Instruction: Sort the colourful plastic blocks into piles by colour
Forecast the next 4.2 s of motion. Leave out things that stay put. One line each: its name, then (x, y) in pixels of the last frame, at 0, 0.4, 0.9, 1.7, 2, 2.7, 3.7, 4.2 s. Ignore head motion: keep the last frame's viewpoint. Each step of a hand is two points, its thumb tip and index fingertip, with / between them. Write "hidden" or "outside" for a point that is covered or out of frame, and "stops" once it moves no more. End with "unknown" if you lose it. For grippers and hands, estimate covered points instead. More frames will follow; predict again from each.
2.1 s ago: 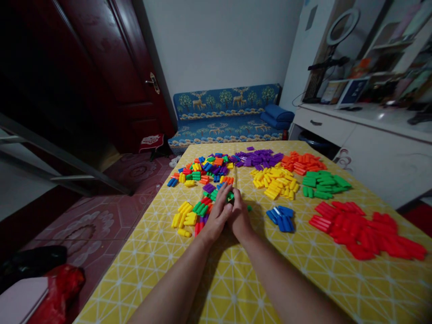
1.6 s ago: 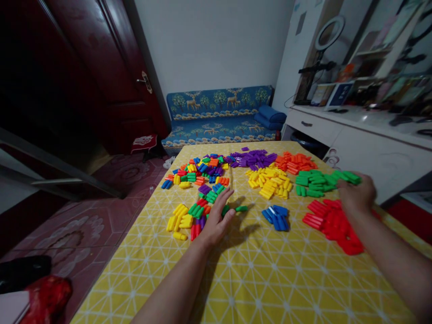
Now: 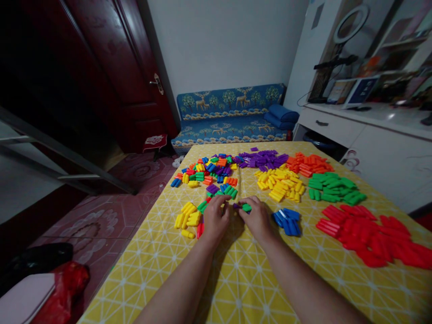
long green block: (246, 208) (247, 205) (247, 206) (241, 216) (241, 216) hidden hidden (250, 226)
bunch of purple blocks: (236, 207) (237, 212) (237, 212) hidden hidden (242, 206) (242, 209) (266, 192)
left hand: (228, 204)/(233, 199) (248, 221)/(243, 201) (243, 217)/(241, 201) (226, 196)/(228, 197) (224, 195)/(229, 198) (231, 199)/(233, 196) (235, 202)/(240, 199) (234, 202)/(238, 197)
right hand: (240, 207)/(238, 203) (242, 202)/(239, 196) (245, 202)/(242, 194) (232, 219)/(231, 201) (235, 225)/(234, 214) (235, 208)/(238, 201) (238, 208)/(235, 204) (263, 192)/(264, 191)

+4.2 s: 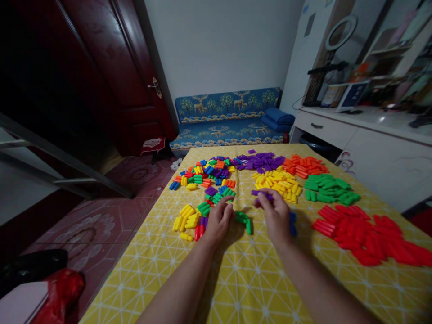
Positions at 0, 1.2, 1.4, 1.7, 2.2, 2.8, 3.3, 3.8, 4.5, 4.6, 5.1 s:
bunch of purple blocks: (262, 193) (265, 163) hidden hidden hidden hidden hidden hidden hidden hidden hidden
green ribbed block: (229, 193) (229, 193) (229, 193) (229, 193) (229, 193) (230, 203) (236, 204) (233, 203) (297, 180) (312, 182) hidden
green ribbed block: hidden hidden hidden hidden hidden hidden (222, 207) (221, 207) (231, 205) stops
left hand: (232, 203)/(236, 198) (233, 203)/(237, 199) (233, 203)/(237, 200) (234, 205)/(238, 202) (226, 205)/(226, 193) (225, 210)/(227, 198) (224, 206)/(228, 200) (227, 201)/(227, 193) (226, 212)/(235, 200) (226, 212)/(235, 200) (230, 208)/(231, 195)
right hand: (261, 193)/(261, 192) (272, 150)/(266, 153) (276, 134)/(265, 141) (263, 150)/(257, 154) (239, 217)/(235, 200) (237, 210)/(226, 198) (238, 204)/(237, 200) (234, 208)/(234, 205) (297, 181)/(300, 184) (309, 182)/(315, 189) (276, 186)/(275, 183)

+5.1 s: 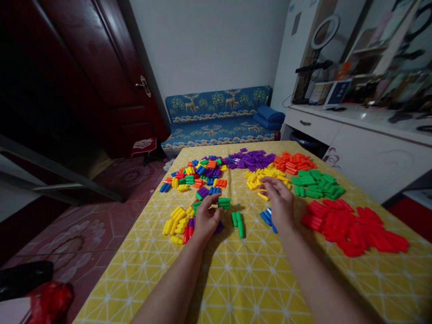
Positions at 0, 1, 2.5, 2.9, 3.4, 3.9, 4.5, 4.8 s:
long green block: (240, 225) (240, 225) (240, 225) (238, 224) (227, 212) (229, 209) (232, 210) (226, 209)
green ribbed block: (223, 203) (305, 179) hidden hidden hidden hidden hidden hidden
green ribbed block: (196, 207) hidden (251, 192) (302, 181) hidden hidden hidden hidden
left hand: (222, 208)/(222, 196) (207, 209)/(209, 196) (236, 218)/(231, 197) (247, 239)/(251, 223) (224, 206)/(231, 200) (227, 207)/(228, 195) (209, 196)/(213, 202) (220, 201)/(222, 203)
right hand: (265, 184)/(264, 181) (298, 181)/(306, 183) (253, 190)/(257, 189) (300, 182)/(307, 186) (251, 190)/(251, 185) (230, 213)/(225, 206) (227, 212)/(229, 211) (226, 213)/(225, 208)

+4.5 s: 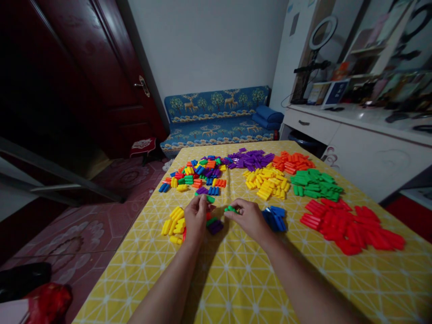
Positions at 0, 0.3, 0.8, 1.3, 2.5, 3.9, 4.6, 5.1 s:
long green block: (231, 210) (225, 209) (231, 206) (308, 185) hidden hidden hidden hidden
yellow ribbed block: hidden hidden hidden hidden (205, 205) (237, 193) hidden hidden
red ribbed block: (202, 209) (202, 209) (202, 209) (202, 209) (202, 209) (223, 213) (212, 201) (236, 197)
left hand: (208, 196)/(213, 201) (220, 201)/(222, 203) (222, 204)/(226, 214) (227, 215)/(226, 210) (204, 213)/(212, 201) (225, 210)/(225, 200) (214, 204)/(218, 193) (228, 214)/(228, 200)
right hand: (227, 212)/(229, 211) (225, 213)/(224, 207) (231, 207)/(231, 203) (301, 181)/(311, 188) (214, 230)/(210, 209) (242, 193)/(242, 190) (224, 209)/(223, 196) (237, 196)/(235, 195)

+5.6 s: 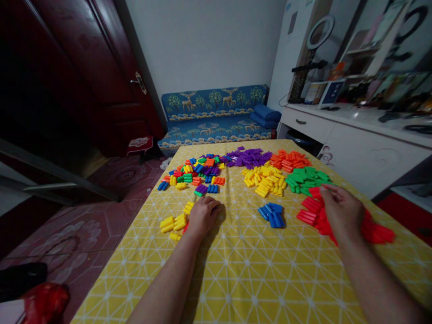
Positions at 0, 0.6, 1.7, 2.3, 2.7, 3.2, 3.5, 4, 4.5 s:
blue ribbed block: (213, 189) (213, 189) (223, 202) (255, 214) stops
purple ribbed block: (228, 222) (228, 222) (228, 222) (209, 214) (209, 215) (216, 194) (215, 180) (241, 147) hidden
left hand: (219, 208)/(222, 205) (219, 207)/(221, 207) (208, 202)/(210, 199) (206, 201)/(211, 196) (212, 203)/(214, 203) (219, 204)/(219, 209) (216, 205)/(218, 210) (217, 204)/(217, 210) (206, 197)/(212, 193)
right hand: (322, 188)/(320, 185) (258, 217)/(258, 206) (227, 203)/(221, 202) (216, 215)/(212, 210) (218, 211)/(219, 208) (226, 210)/(222, 203) (229, 206)/(225, 200) (244, 165)/(247, 156) (224, 207)/(221, 199)

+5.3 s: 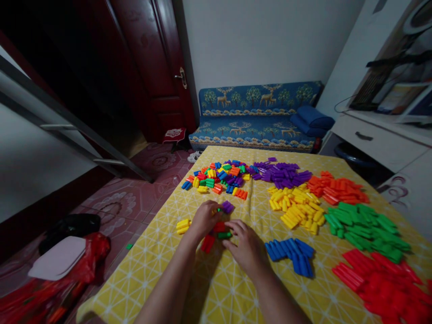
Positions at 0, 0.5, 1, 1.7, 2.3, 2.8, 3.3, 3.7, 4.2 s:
small green block: (224, 235) (238, 220) (245, 217) (259, 224) (363, 226) hidden hidden hidden hidden
small green block: (220, 210) (222, 211) (227, 204) (253, 217) (359, 223) hidden hidden hidden hidden
purple ribbed block: (227, 207) (227, 207) (227, 207) (227, 207) (227, 207) (227, 207) (231, 207) (246, 216) (265, 200)
left hand: (220, 213)/(225, 208) (216, 215)/(217, 204) (235, 206)/(229, 201) (251, 211)/(251, 215) (250, 208)/(250, 211) (244, 211)/(249, 209) (242, 214)/(247, 211) (243, 208)/(247, 206) (244, 207)/(249, 210)
right hand: (229, 238)/(225, 225) (241, 224)/(237, 219) (244, 220)/(243, 218) (252, 219)/(253, 216) (362, 213)/(371, 216) (294, 210)/(295, 201) (246, 224)/(246, 214) (247, 222)/(256, 209) (264, 198)/(266, 191)

